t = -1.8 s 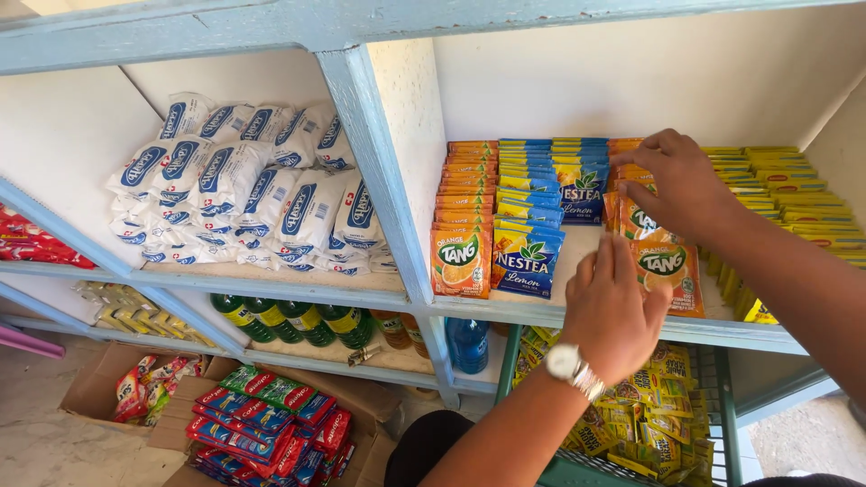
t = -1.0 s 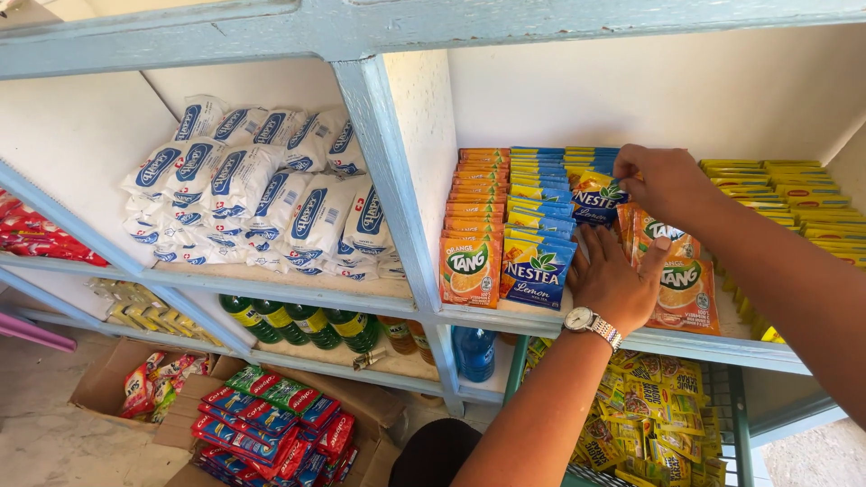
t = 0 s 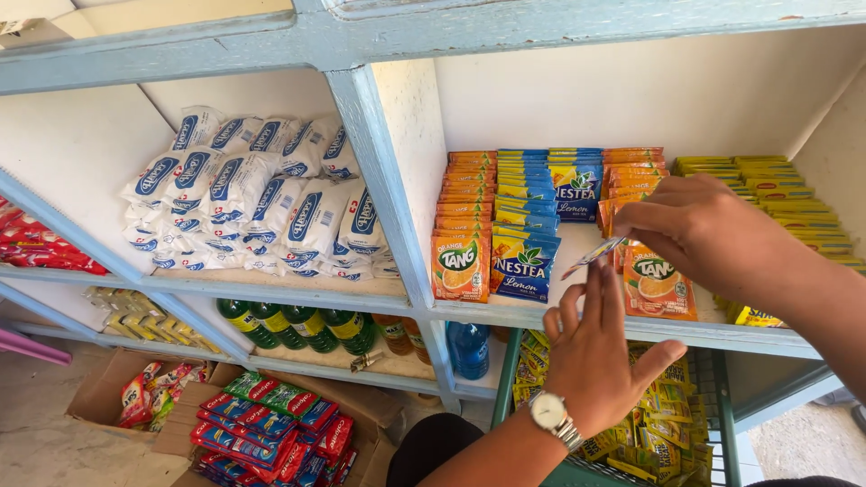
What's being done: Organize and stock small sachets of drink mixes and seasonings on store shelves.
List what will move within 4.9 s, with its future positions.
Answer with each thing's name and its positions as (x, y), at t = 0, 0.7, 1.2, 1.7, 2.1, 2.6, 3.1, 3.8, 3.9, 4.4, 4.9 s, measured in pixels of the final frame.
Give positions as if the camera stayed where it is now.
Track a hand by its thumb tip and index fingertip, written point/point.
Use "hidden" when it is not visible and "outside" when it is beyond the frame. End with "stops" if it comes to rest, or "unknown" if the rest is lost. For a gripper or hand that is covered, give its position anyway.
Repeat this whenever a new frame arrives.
blue Nestea lemon sachet: (599, 252) (515, 259) (538, 247) (541, 249) (548, 248) (597, 250) stops
blue Nestea lemon sachet: (575, 193) (575, 193) (575, 193) (575, 193) (575, 193) (575, 193) (575, 193) (585, 180) (586, 175) (610, 150) (596, 246)
left hand: (683, 352)/(604, 269) (578, 331)/(517, 280) (571, 329)/(521, 281) (565, 333)/(516, 280) (551, 328)/(516, 283) (578, 241)/(568, 212) (561, 170)/(561, 168) (568, 157)/(570, 161) (569, 150)/(570, 159) (597, 136)/(598, 136) (584, 230)/(580, 227)
right hand: (629, 242)/(625, 229) (539, 272)/(527, 249) (552, 284)/(556, 251) (549, 285)/(548, 263) (547, 290)/(546, 268) (591, 261)/(588, 236) (600, 233)/(588, 205) (585, 229)/(583, 196) (585, 229)/(584, 192) (620, 215)/(618, 165) (625, 293)/(620, 264)

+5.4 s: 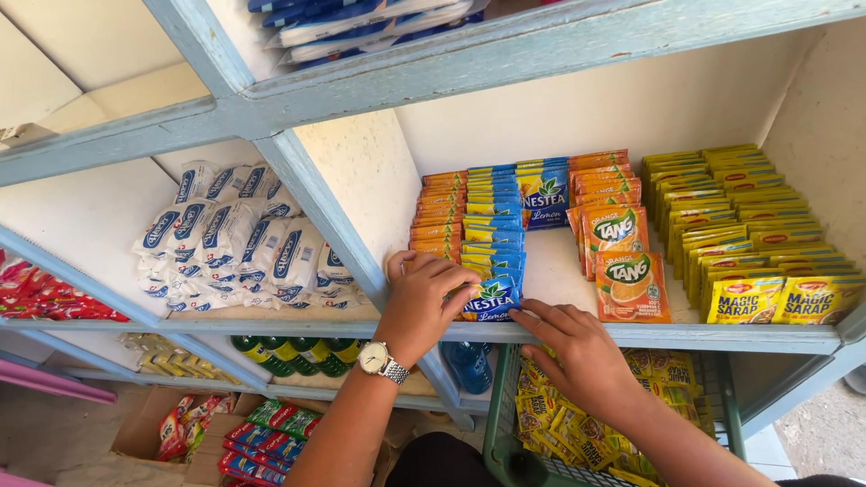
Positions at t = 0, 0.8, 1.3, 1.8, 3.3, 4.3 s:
stack of orange Tang sachets: (621, 250) (621, 250) (621, 250) (662, 256) (619, 239) (599, 227)
left hand: (474, 292)/(475, 283) (497, 320)/(485, 294) (538, 330)/(537, 309) (622, 311)/(558, 244) (599, 270)/(575, 239) (603, 254)/(555, 210)
right hand: (528, 352)/(515, 311) (515, 364)/(508, 313) (553, 349)/(547, 297) (639, 334)/(641, 314) (656, 190)/(639, 192) (611, 227)/(617, 189)

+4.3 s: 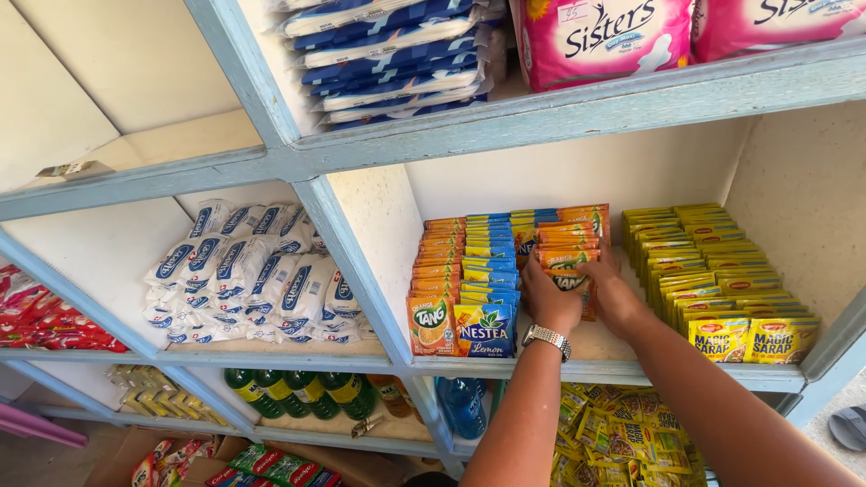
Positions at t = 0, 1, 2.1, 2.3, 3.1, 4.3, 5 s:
stack of orange Tang sachets: (567, 258) (560, 251) (549, 253) (547, 257) (546, 258) (534, 241) (534, 241)
left hand: (577, 288)/(534, 248) (574, 278)/(574, 261) (586, 317)/(545, 270) (584, 315)/(543, 271) (584, 316)/(541, 269) (572, 314)/(558, 288) (572, 220)/(570, 207)
right hand: (583, 263)/(588, 230) (572, 276)/(586, 242) (565, 265)/(568, 237) (572, 260)/(576, 239) (564, 281)/(570, 260) (585, 271)/(582, 257) (579, 269)/(601, 234)

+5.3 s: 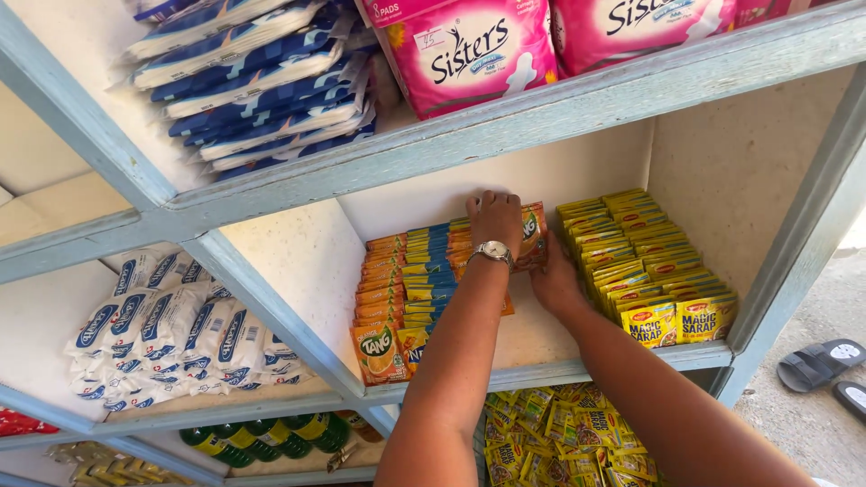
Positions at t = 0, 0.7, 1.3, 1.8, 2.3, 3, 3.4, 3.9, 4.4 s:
small bunch of orange Tang sachets: (532, 231) (530, 233) (531, 242) (536, 272) (515, 306) (491, 287) (490, 296) stops
left hand: (510, 212)/(512, 205) (508, 217)/(512, 208) (510, 233)/(528, 217) (529, 257)/(534, 247) (499, 297)/(501, 290) (474, 276)/(487, 261) (526, 360)/(503, 315) (527, 344)/(491, 305) (528, 347)/(496, 309)
right hand: (536, 266)/(553, 229) (532, 265)/(542, 233) (534, 263)/(544, 245) (545, 296)/(561, 273) (530, 327)/(535, 286) (501, 318)/(519, 284) (504, 318)/(518, 291) (522, 303)/(522, 286) (517, 307)/(519, 279)

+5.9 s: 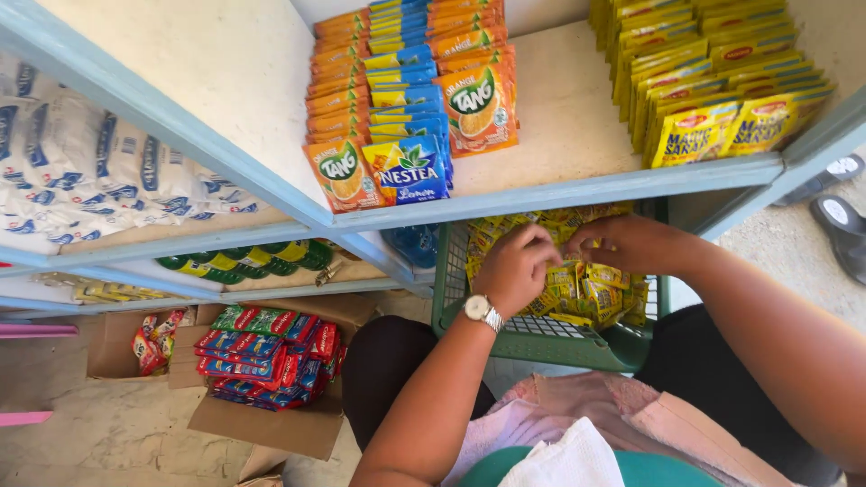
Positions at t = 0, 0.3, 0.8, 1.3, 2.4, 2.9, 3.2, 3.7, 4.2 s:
yellow Magic Sarap sachet: hidden hidden hidden hidden (553, 237) (554, 227) (563, 226) (574, 228) (581, 247)
left hand: (541, 258)/(553, 255) (527, 280)/(556, 255) (532, 287)/(548, 261) (533, 274)/(559, 243) (545, 237)/(537, 233) (528, 229)/(536, 222) (538, 232)/(556, 235) (552, 240)/(552, 230) (559, 263)/(558, 253)
right hand: (580, 258)/(569, 252) (597, 278)/(578, 266) (608, 263)/(568, 234) (601, 249)/(569, 224) (577, 252)/(560, 222) (581, 227)/(569, 221) (587, 224)/(589, 217) (605, 219)/(603, 212) (601, 266)/(594, 253)

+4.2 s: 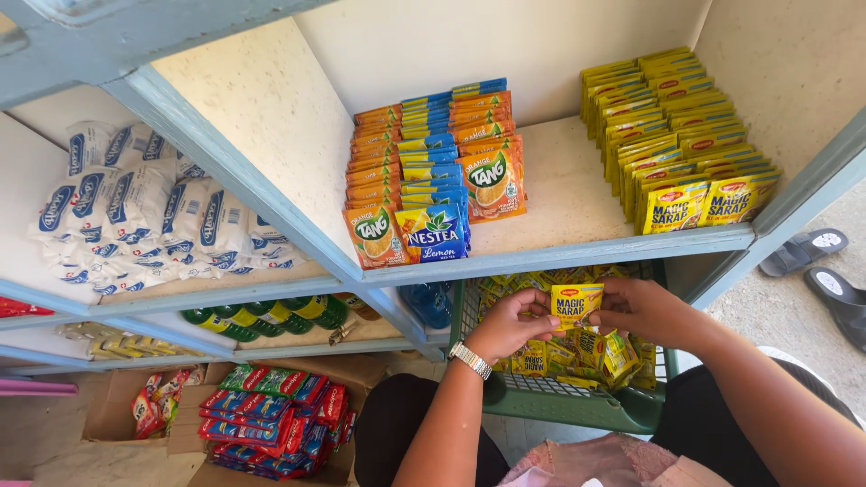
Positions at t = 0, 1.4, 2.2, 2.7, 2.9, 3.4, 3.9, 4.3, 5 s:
yellow Magic Sarap sachet: (575, 306) (562, 188) (545, 134) (542, 118) (541, 113) (545, 108) (548, 102) stops
left hand: (555, 319)/(555, 310) (550, 235)/(542, 206) (597, 180)/(555, 149) (581, 168)/(551, 131) (579, 166)/(550, 127) (574, 164)/(554, 128) (575, 160)/(548, 125) (573, 156)/(549, 123) (590, 317)/(603, 305)
right hand: (593, 323)/(587, 311) (581, 174)/(582, 169) (566, 115)/(560, 111) (561, 101)/(559, 95) (561, 90)/(560, 88) (562, 75)/(561, 73) (561, 68)/(562, 62) (575, 117)/(590, 107) (624, 357)/(603, 344)

